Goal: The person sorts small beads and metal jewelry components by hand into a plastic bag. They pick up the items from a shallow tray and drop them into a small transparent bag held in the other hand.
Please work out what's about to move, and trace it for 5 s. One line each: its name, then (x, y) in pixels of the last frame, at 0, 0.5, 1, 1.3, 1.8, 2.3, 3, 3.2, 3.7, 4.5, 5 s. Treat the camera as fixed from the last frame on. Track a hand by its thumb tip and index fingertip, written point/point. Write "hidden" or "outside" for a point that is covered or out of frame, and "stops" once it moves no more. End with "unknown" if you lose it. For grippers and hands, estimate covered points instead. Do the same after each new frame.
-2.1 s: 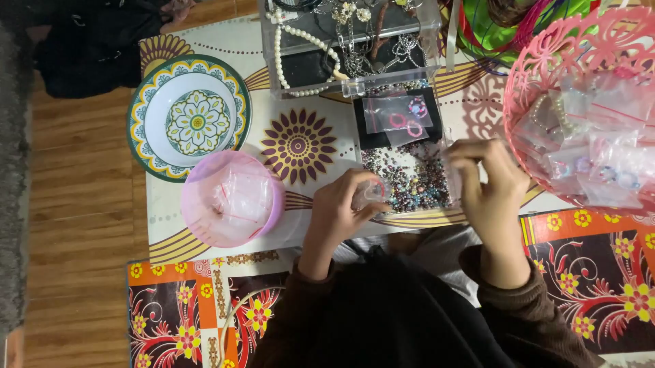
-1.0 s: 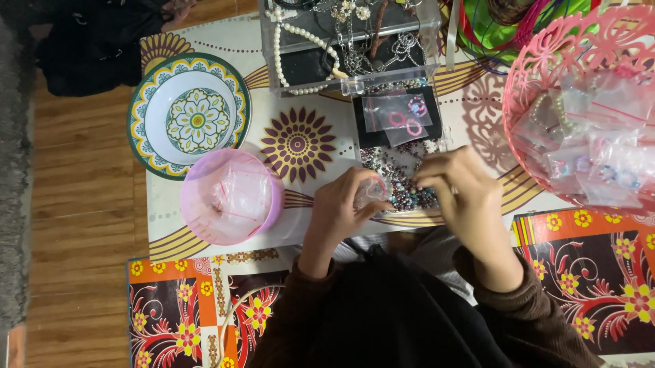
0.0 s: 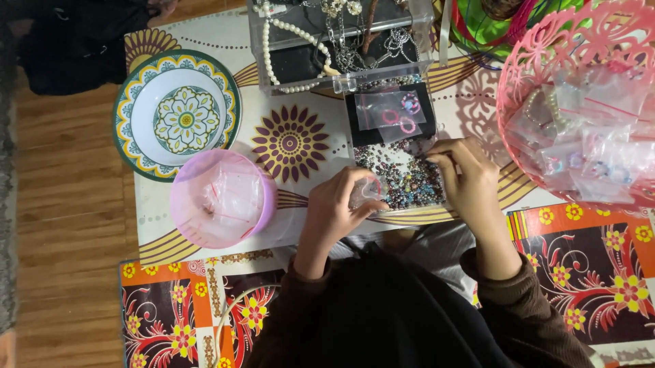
right hand: (430, 153)/(433, 157) (410, 175)/(411, 176) (439, 153)/(442, 157) (434, 168)/(436, 168) (420, 185)/(436, 191) (446, 167)/(442, 170) (433, 177)/(429, 176) (406, 200)/(399, 195) (425, 193)/(427, 194) (416, 183)/(416, 178) (420, 180)/(424, 180)

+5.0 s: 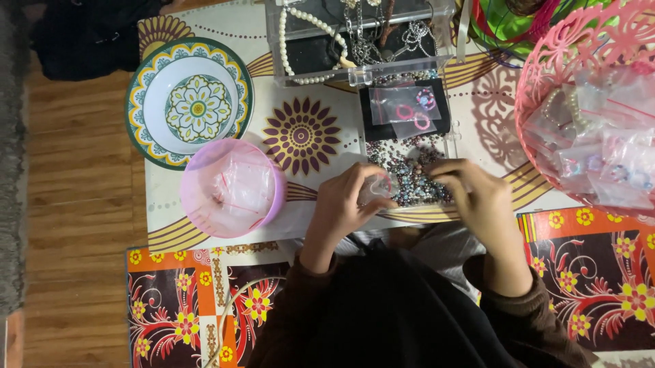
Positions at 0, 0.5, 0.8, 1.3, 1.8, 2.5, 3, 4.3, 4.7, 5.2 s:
small clear zip bag for beads: (377, 188) (380, 188) (380, 188) (372, 180) (367, 178) (368, 179) (368, 180) (367, 175) (357, 175) (358, 175)
left hand: (399, 207)/(384, 170) (397, 210)/(384, 172) (400, 210)/(384, 171) (393, 201)/(376, 161) (387, 202)/(369, 159) (387, 202)/(371, 160) (388, 202)/(372, 161) (390, 193)/(368, 156) (382, 191)/(358, 156) (382, 192)/(358, 156)
right hand: (434, 178)/(438, 178) (427, 171)/(429, 171) (429, 169)/(430, 176) (445, 160)/(439, 158) (419, 178)/(415, 174) (409, 172)/(409, 169) (399, 171)/(400, 166) (388, 189)/(393, 182) (410, 166)/(416, 158) (439, 180)/(441, 172)

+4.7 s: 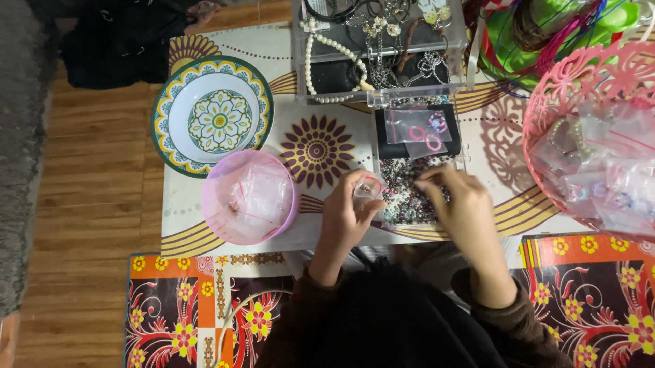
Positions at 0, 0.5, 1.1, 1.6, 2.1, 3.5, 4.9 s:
small clear zip bag for beads: (367, 190) (368, 190) (369, 191) (374, 196) (361, 186) (381, 197) (363, 187)
left hand: (391, 207)/(368, 173) (391, 208)/(369, 172) (391, 209)/(369, 174) (396, 214)/(376, 180) (384, 197)/(360, 170) (401, 217)/(389, 182) (387, 201)/(362, 173)
right hand: (418, 185)/(424, 178) (446, 200)/(449, 192) (417, 205)/(422, 198) (400, 194)/(408, 184) (386, 175)/(393, 170) (438, 213)/(440, 200) (388, 167)/(396, 161)

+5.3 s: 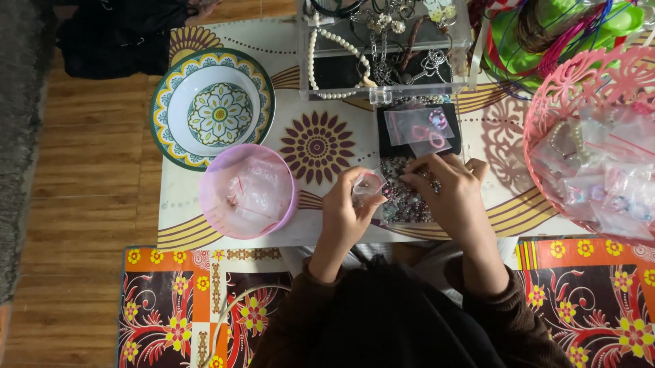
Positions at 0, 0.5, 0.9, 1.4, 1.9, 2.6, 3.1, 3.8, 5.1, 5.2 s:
small clear zip bag for beads: (367, 185) (373, 188) (374, 187) (381, 195) (380, 195) (379, 193) (378, 191) stops
left hand: (390, 198)/(367, 169) (397, 203)/(377, 172) (397, 202)/(376, 173) (403, 213)/(387, 180) (401, 211)/(386, 181) (400, 212)/(384, 178) (399, 210)/(381, 176) stops
right hand: (404, 176)/(411, 170) (412, 186)/(417, 178) (424, 193)/(427, 185) (438, 220)/(441, 209) (457, 201)/(460, 196) (414, 208)/(424, 210) (416, 190)/(424, 185) (439, 185)/(440, 182) (429, 119)/(424, 100) (429, 117)/(427, 100)

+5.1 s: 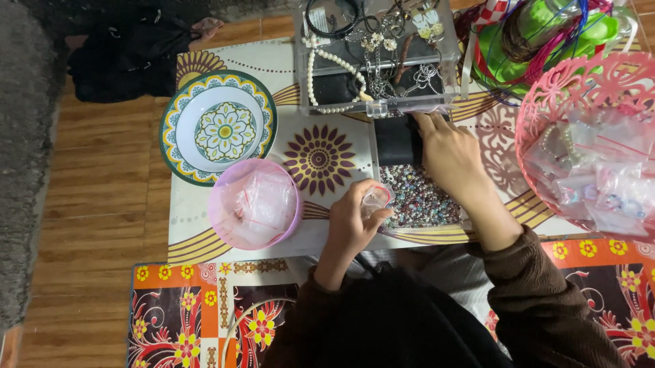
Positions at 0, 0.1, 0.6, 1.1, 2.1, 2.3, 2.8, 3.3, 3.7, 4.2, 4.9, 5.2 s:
small clear zip bag for beads: (376, 198) (374, 199) (373, 198) (374, 197) (380, 205) (384, 201) (417, 205) (412, 202) (395, 193) (374, 192) (404, 184) (398, 178)
clear shallow tray of beads: (418, 168) (418, 168) (418, 168) (418, 168) (418, 168) (418, 168) (418, 168) (423, 171) (430, 184) (421, 184) (417, 180) (417, 180)
black rectangular pad: (411, 141) (412, 142) (413, 151) (420, 188) (388, 186) stops
small zip bags with pink and blue bead rings: (421, 137) (421, 137) (421, 137) (421, 137) (418, 133) (421, 149) (502, 156) (563, 160) stops
left hand: (397, 213)/(379, 183) (397, 214)/(377, 183) (394, 212)/(375, 182) (393, 211)/(376, 184) (399, 221)/(386, 193) (399, 209)/(393, 188) (430, 220)/(429, 195) (418, 211)/(412, 189) (410, 202)/(394, 179) (383, 200)/(379, 181) (423, 197)/(407, 177) (417, 190)/(400, 170)
right hand: (424, 131)/(419, 113) (424, 129)/(422, 114) (424, 139)/(425, 137) (436, 204)/(433, 196) (441, 151)/(438, 138) (446, 161)/(444, 153) (536, 176)/(543, 187) (470, 220)/(464, 213) (441, 251)/(446, 250) (452, 214)/(449, 208) (461, 177)/(451, 180) (438, 173)/(431, 174)

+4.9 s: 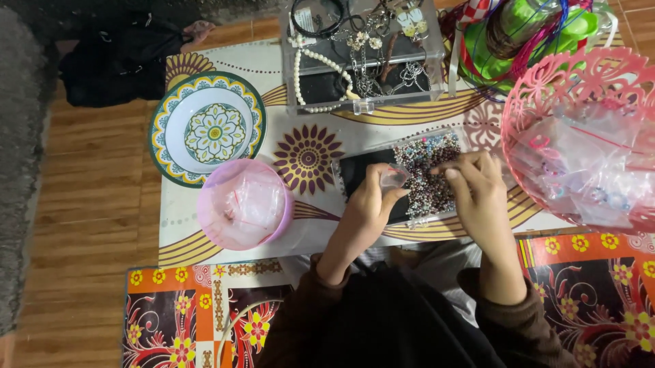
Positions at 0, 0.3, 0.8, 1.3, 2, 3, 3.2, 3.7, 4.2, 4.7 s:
small clear zip bag for beads: (392, 178) (386, 172) (366, 173) (370, 174) (371, 176) (377, 179) (378, 179) (383, 183) stops
left hand: (410, 190)/(395, 171) (404, 183)/(388, 165) (377, 182)/(370, 164) (382, 183)/(374, 161) (385, 185)/(376, 164) (393, 189)/(382, 168) (393, 189)/(383, 167) (402, 197)/(386, 173) stops
right hand: (448, 170)/(438, 173) (425, 167)/(419, 168) (440, 141)/(438, 135) (449, 145)/(446, 139) (436, 172)/(432, 161) (418, 179)/(416, 178) (418, 179)/(416, 178) (422, 175)/(420, 176) (419, 173)/(418, 174) (424, 170)/(422, 172)

